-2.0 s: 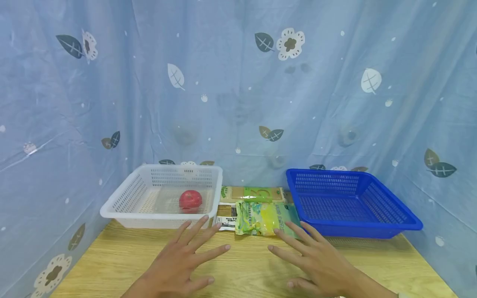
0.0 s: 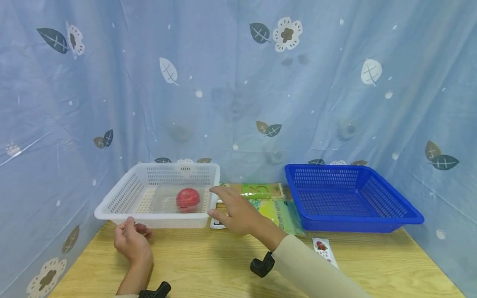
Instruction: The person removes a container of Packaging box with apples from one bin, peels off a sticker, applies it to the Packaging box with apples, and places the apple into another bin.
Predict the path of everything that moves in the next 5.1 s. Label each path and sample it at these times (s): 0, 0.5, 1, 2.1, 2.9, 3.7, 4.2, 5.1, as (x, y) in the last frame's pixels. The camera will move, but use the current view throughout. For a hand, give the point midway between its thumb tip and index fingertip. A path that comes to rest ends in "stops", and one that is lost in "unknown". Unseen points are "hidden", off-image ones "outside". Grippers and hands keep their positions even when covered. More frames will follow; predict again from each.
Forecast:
clear plastic box with red apple: (179, 199) (179, 199) (179, 199) (175, 200) (171, 197) (172, 185) (178, 185) (237, 207)
right hand: (209, 201) (195, 188) (193, 177) (192, 189) (192, 183) (193, 169) (206, 171) (263, 192)

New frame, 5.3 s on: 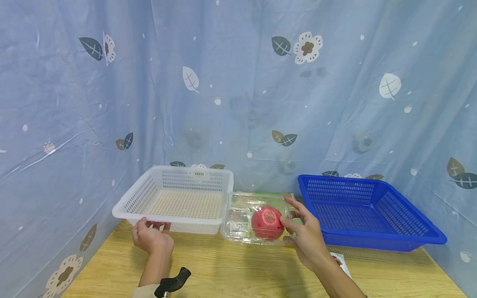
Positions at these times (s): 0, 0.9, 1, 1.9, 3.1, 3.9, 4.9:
clear plastic box with red apple: (258, 219) (264, 253) (263, 253) (263, 263) stops
left hand: (144, 220) (144, 220) (144, 220) (178, 228) (236, 251) stops
right hand: (284, 208) (291, 241) (290, 242) (289, 250) (293, 257) (317, 255) (335, 262)

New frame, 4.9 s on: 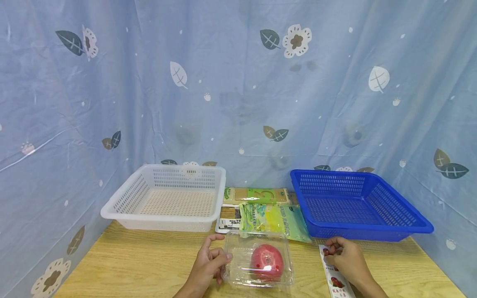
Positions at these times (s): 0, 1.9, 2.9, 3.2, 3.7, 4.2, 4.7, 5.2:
white sticker with red fruit picture: (328, 256) (327, 258) (331, 255) (332, 254) (323, 247) (300, 239) (274, 241) (259, 248)
right hand: (328, 255) (329, 256) (333, 250) (333, 250) (326, 245) (306, 229) (280, 238) (260, 247)

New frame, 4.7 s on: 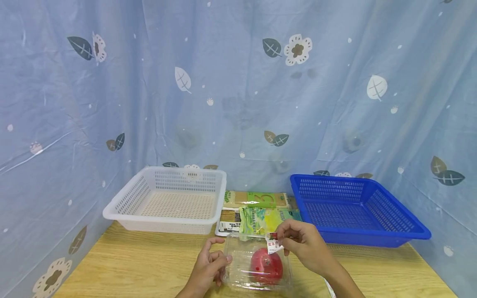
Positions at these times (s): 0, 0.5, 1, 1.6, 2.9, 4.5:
white sticker with red fruit picture: (274, 243) (259, 250) (257, 248) (256, 251) stops
right hand: (279, 240) (259, 249) (257, 247) (256, 252) (256, 244) (347, 207)

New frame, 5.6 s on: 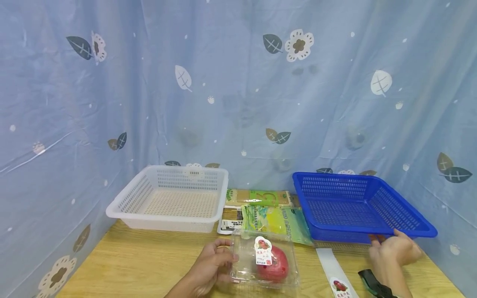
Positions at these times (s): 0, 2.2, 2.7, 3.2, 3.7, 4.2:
clear plastic box with red apple: (265, 261) (340, 202) (334, 208) (334, 209) (338, 214) (338, 214)
white sticker with red fruit picture: (263, 251) (342, 195) (340, 205) (339, 206) (336, 211) (336, 211)
left hand: (236, 251) (323, 195) (328, 204) (319, 208) (314, 214) (288, 216)

